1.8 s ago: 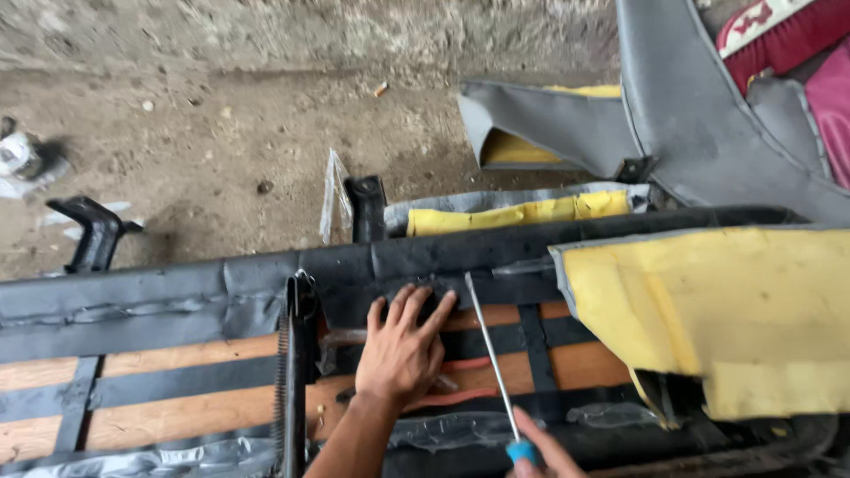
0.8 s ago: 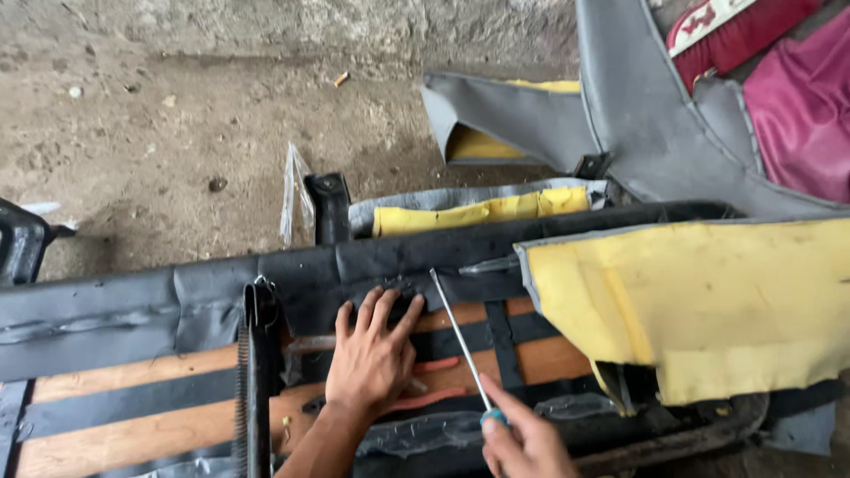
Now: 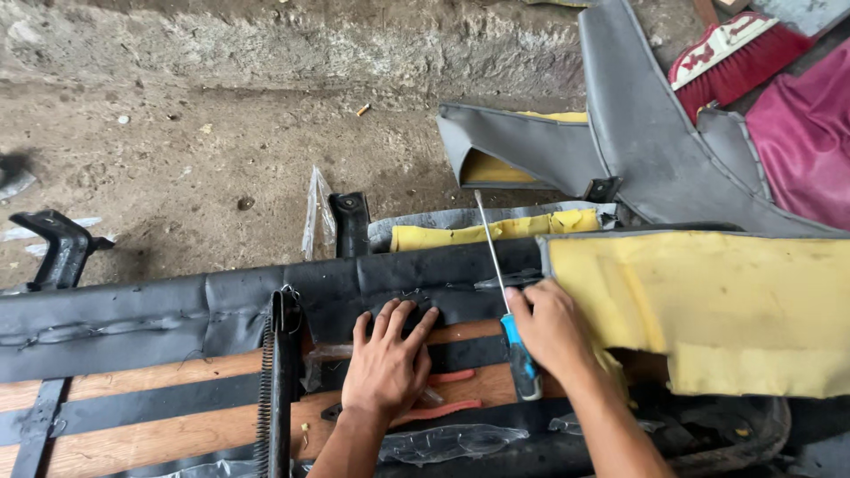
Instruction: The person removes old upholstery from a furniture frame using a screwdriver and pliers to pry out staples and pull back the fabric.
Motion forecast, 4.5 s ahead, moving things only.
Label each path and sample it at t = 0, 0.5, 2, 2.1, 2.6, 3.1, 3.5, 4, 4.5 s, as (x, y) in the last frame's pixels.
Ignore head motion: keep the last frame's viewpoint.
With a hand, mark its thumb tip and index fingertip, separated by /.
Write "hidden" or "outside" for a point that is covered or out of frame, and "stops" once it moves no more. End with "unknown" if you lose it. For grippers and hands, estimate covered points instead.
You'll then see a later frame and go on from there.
blue and black handled screwdriver: (507, 311) (487, 311) (487, 311) (487, 311) (487, 311) (487, 311) (487, 311) (500, 305) (563, 177)
long yellow foam-backed upholstery panel: (715, 308) (769, 253) hidden (747, 61) (619, 103) stops
right hand: (510, 290)/(522, 290) (541, 267)/(555, 254) (556, 275)/(565, 256) (555, 277)/(564, 257) (547, 277)/(556, 258) (543, 273)/(551, 255) (531, 273)/(540, 256) (503, 295)/(502, 264) (575, 177)/(550, 150)

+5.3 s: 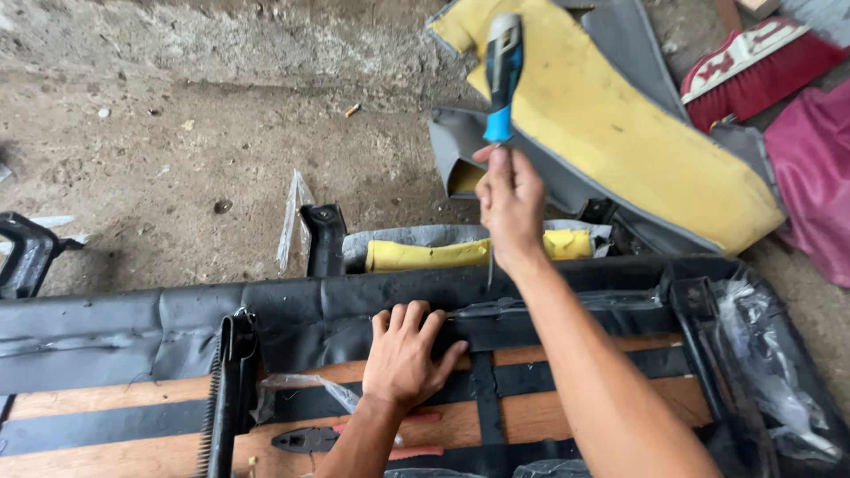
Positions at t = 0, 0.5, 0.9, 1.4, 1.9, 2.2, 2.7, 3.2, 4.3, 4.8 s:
blue and black handled screwdriver: (498, 146) (472, 179) (476, 176) (446, 177) (535, 258) (535, 249) (534, 248) (537, 252) (531, 252) (521, 252)
clear plastic strip: (511, 305) (511, 305) (511, 305) (511, 305) (511, 305) (511, 305) (524, 301) (571, 318) stops
left hand: (459, 343)/(441, 314) (448, 354)/(442, 342) (445, 353)/(439, 342) (447, 355)/(440, 335) (453, 336)/(449, 314) (484, 301)/(473, 286) (513, 274)/(502, 285) (548, 226)/(540, 199) (650, 274)/(638, 271) (626, 221)/(611, 221)
right hand: (503, 151)/(483, 164) (470, 188)/(452, 196) (471, 187)/(454, 195) (445, 180)/(432, 192) (535, 259)/(540, 255) (539, 255)/(545, 256) (546, 250)/(547, 256) (546, 255)/(551, 259) (533, 253)/(543, 256) (524, 260)/(533, 259)

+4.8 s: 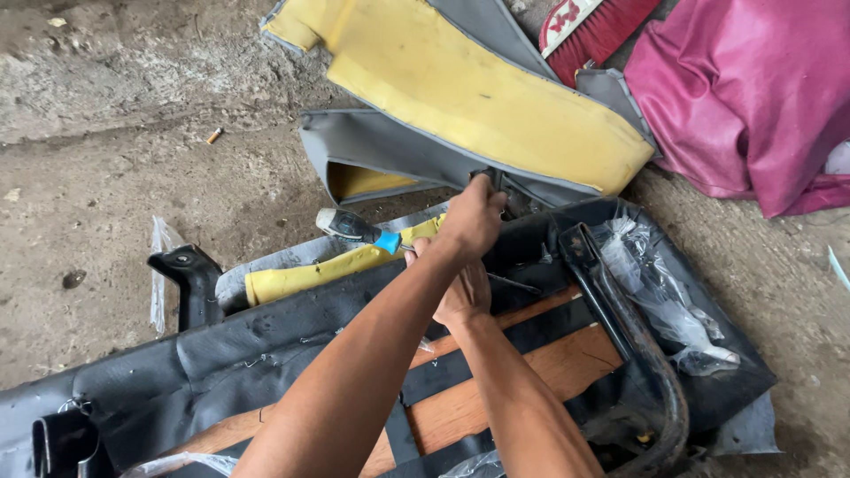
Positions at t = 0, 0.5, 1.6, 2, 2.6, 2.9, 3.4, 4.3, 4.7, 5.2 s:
blue and black handled screwdriver: (409, 248) (386, 259) (423, 236) (431, 240) (431, 257) (481, 338) (489, 371) (489, 371) (501, 355) (489, 407)
clear plastic strip: (425, 343) (425, 343) (412, 355) (418, 364) (425, 321) (441, 287) (438, 289) (454, 306) (455, 332) (409, 365)
left hand: (503, 196)/(491, 198) (359, 126)/(351, 124) (413, 300)/(406, 295) (417, 303)/(407, 292) (413, 292)/(409, 282) (400, 287)/(393, 283) (400, 286)/(390, 283) (442, 277)/(432, 276) (440, 293)/(432, 290) (493, 334)/(487, 322)
right hand: (409, 257)/(421, 253) (398, 265)/(388, 247) (418, 249)/(431, 239) (423, 245)/(437, 247) (422, 247)/(447, 263) (463, 328)/(467, 301) (511, 347)/(503, 299) (482, 368)/(523, 327) (488, 398)/(525, 361) (496, 466)/(481, 430)

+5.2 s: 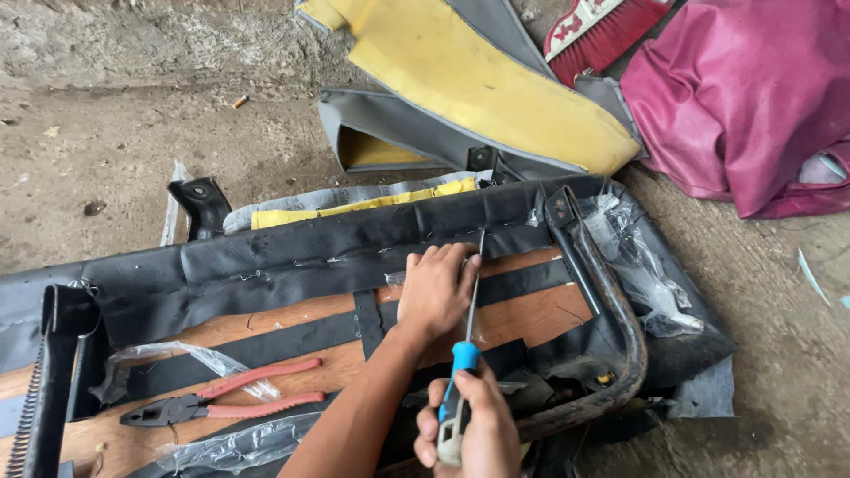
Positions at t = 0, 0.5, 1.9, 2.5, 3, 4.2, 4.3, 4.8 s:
blue and black handled screwdriver: (467, 339) (461, 349) (485, 337) (493, 325) (479, 324) (500, 320) (499, 320) (496, 314)
clear plastic strip: (397, 278) (425, 272) stops
left hand: (476, 263)/(472, 256) (476, 280)/(481, 251) (497, 296)/(505, 256) (510, 284)/(509, 253) (507, 283)/(508, 255) (511, 292)/(522, 254) stops
right hand: (467, 375)/(458, 351) (477, 379)/(448, 356) (494, 354)/(485, 331) (507, 338)/(495, 314) (488, 332)/(480, 309) (501, 333)/(505, 307) (500, 331)/(504, 308) (509, 326)/(494, 295)

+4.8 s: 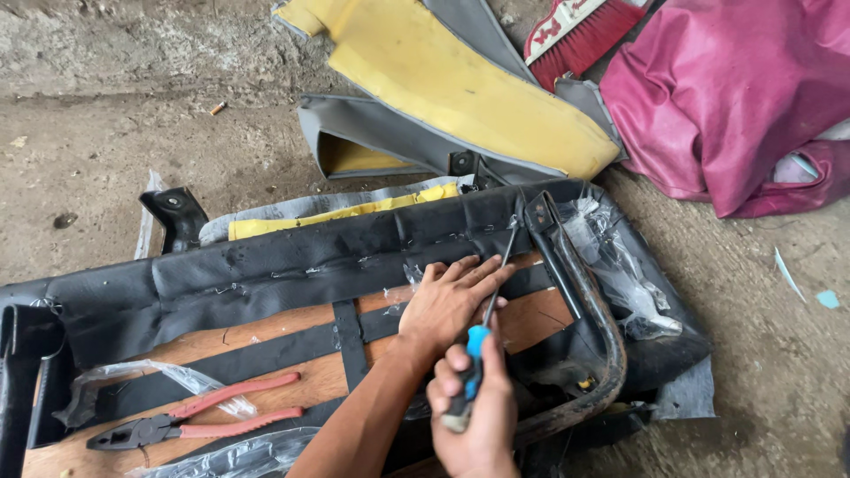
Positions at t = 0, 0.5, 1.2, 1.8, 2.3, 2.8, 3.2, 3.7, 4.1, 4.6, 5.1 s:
blue and black handled screwdriver: (483, 323) (489, 318) (479, 292) (475, 312) (476, 317) (482, 373) (490, 332) (492, 324) (513, 321) (478, 327) (464, 339)
left hand: (500, 305)/(508, 264) (504, 295)/(507, 264) (499, 287)/(504, 252) (502, 290)/(507, 264) (497, 297)/(506, 260) (512, 316)/(517, 285) (509, 303)/(509, 262) (506, 301)/(511, 265) (502, 305)/(513, 266) (487, 308)/(502, 280) (496, 279)/(483, 262)
right hand: (496, 336)/(482, 304) (496, 332)/(487, 307) (483, 297)/(470, 285) (486, 319)/(469, 306) (475, 328)/(477, 300) (492, 384)/(495, 356) (494, 340)/(492, 311) (504, 339)/(475, 332) (520, 331)/(485, 301) (478, 333)/(475, 304) (474, 346)/(473, 316)

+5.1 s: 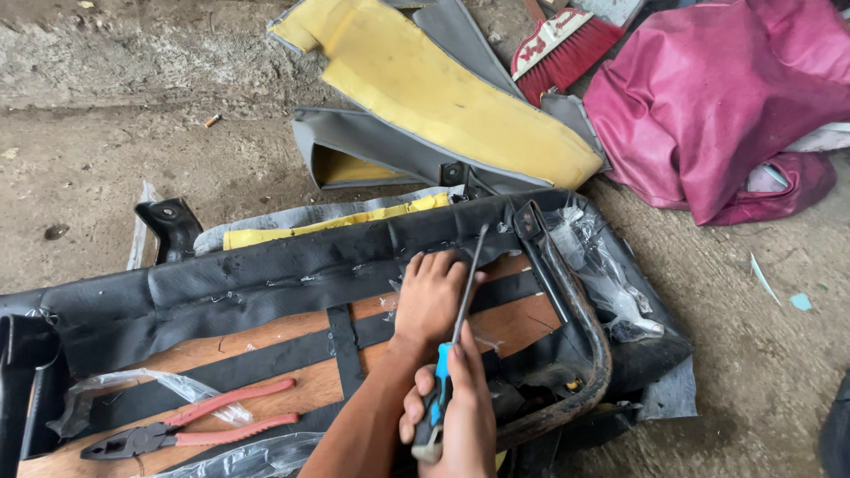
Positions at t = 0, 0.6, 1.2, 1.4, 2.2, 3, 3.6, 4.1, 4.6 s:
blue and black handled screwdriver: (454, 340) (455, 324) (462, 328) (457, 337) (454, 325) (456, 331) (452, 341) (451, 334) (445, 357)
left hand: (484, 281)/(471, 266) (468, 282)/(475, 259) (476, 288)/(481, 264) (478, 291)/(478, 268) (476, 284)/(477, 267) (467, 294)/(480, 271) (475, 293)/(474, 277) (473, 290)/(472, 275) (478, 294)/(470, 290)
right hand: (464, 345)/(463, 317) (462, 325)/(454, 303) (474, 332)/(456, 312) (465, 343)/(464, 313) (455, 324)/(461, 297) (468, 339)/(455, 311) (453, 348)/(461, 319) (456, 343)/(453, 312) (458, 361)/(455, 328)

